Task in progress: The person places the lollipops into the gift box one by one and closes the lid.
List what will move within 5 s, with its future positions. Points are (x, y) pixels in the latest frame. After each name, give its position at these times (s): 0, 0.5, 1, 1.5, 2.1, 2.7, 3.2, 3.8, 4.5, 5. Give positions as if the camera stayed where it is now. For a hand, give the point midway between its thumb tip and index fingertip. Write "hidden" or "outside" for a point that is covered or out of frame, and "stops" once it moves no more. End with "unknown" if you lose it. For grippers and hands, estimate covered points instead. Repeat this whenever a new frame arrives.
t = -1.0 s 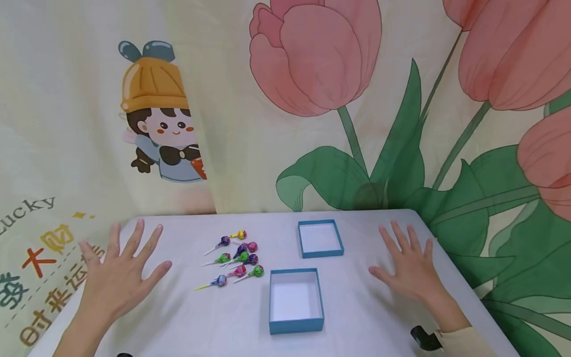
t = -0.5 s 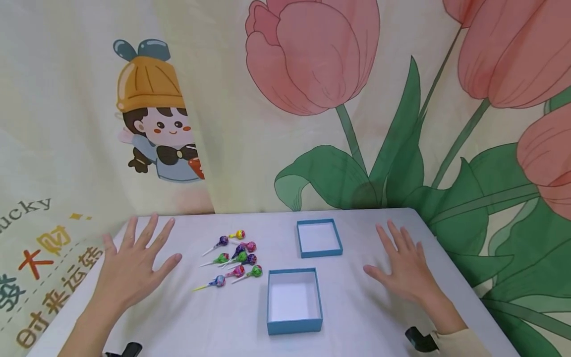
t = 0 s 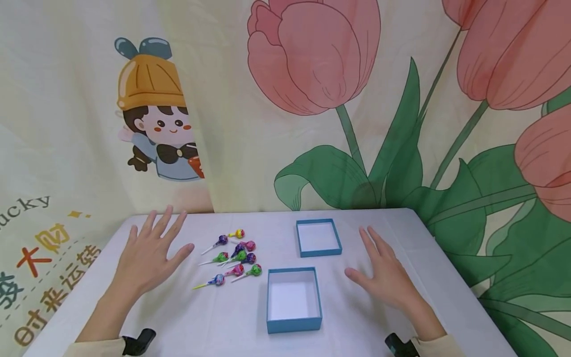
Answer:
left hand: (179, 228) (186, 228) (194, 229) (201, 228) (207, 229) (208, 229) (210, 231) (224, 227) (226, 230) (229, 232)
right hand: (337, 246) (325, 254) (311, 262) (303, 273) (298, 280) stops

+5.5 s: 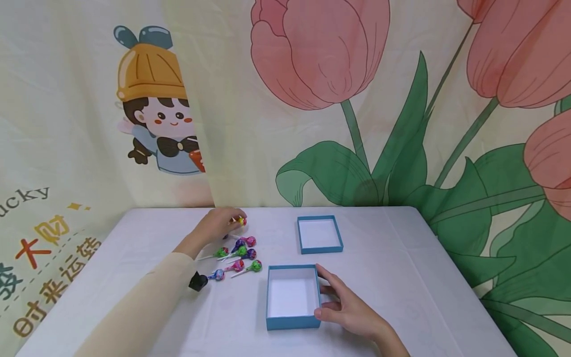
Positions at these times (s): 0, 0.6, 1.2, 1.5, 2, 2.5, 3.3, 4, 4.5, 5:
yellow lollipop: (241, 221) (258, 228) (280, 244) (286, 247) (296, 260) (302, 270) (305, 276) (307, 283) stops
left hand: (231, 221) (247, 230) (270, 246) (276, 249) (285, 261) (290, 269) (295, 273) stops

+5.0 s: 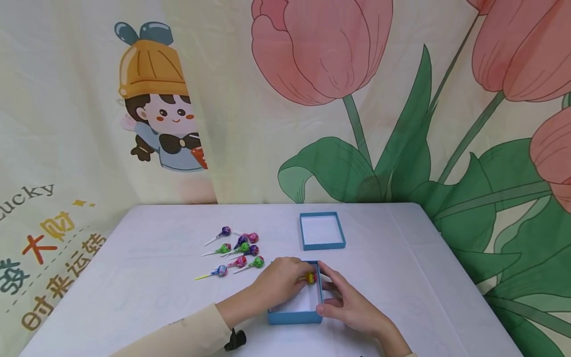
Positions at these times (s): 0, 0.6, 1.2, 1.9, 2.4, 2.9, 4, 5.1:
purple lollipop: (223, 233) (223, 233) (223, 233) (223, 233) (223, 233) (223, 233) (225, 232) (238, 229)
left hand: (297, 273) (269, 237) (238, 220) (222, 219) (214, 223) (211, 228) (212, 229) (226, 229)

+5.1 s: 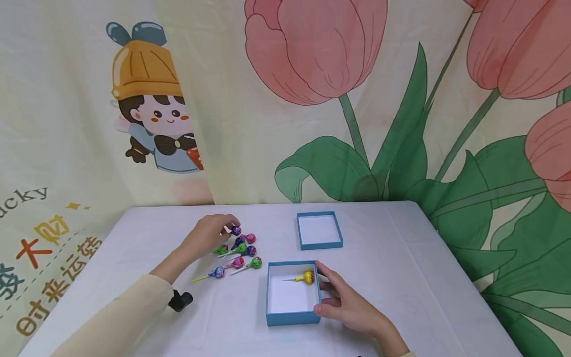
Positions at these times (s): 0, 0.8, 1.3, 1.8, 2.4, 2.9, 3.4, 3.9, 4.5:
purple lollipop: (235, 230) (265, 241) (286, 255) (297, 266) (303, 277) (306, 283) (308, 286) stops
left hand: (223, 230) (252, 239) (272, 254) (284, 263) (288, 272) (294, 279) stops

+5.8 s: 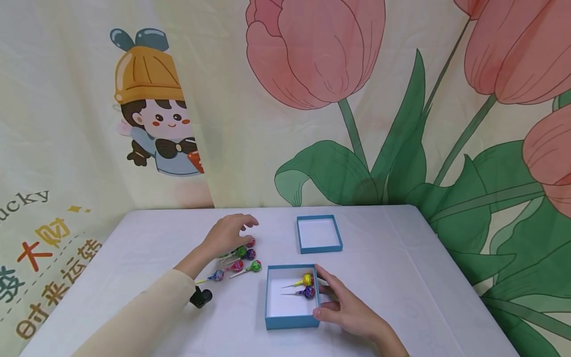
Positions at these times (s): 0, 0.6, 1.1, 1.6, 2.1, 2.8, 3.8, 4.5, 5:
pink lollipop: (251, 242) (251, 242) (251, 242) (251, 240) (254, 232) (265, 236) (292, 262) (306, 285) (309, 295)
left hand: (243, 231) (241, 235) (241, 238) (241, 239) (245, 232) (255, 237) (281, 262) (292, 282) (296, 292)

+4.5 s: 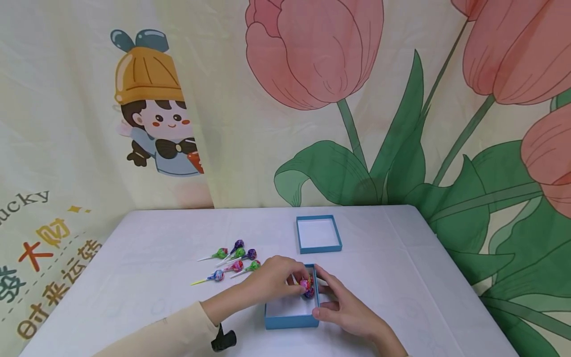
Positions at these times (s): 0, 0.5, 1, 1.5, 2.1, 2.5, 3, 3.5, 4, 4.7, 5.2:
pink lollipop: (305, 285) (308, 294) (309, 298) (309, 300) stops
left hand: (292, 282) (296, 292) (298, 295) (297, 298) (296, 297) (285, 276) (254, 247) (228, 240) (216, 244) (210, 249) (209, 251)

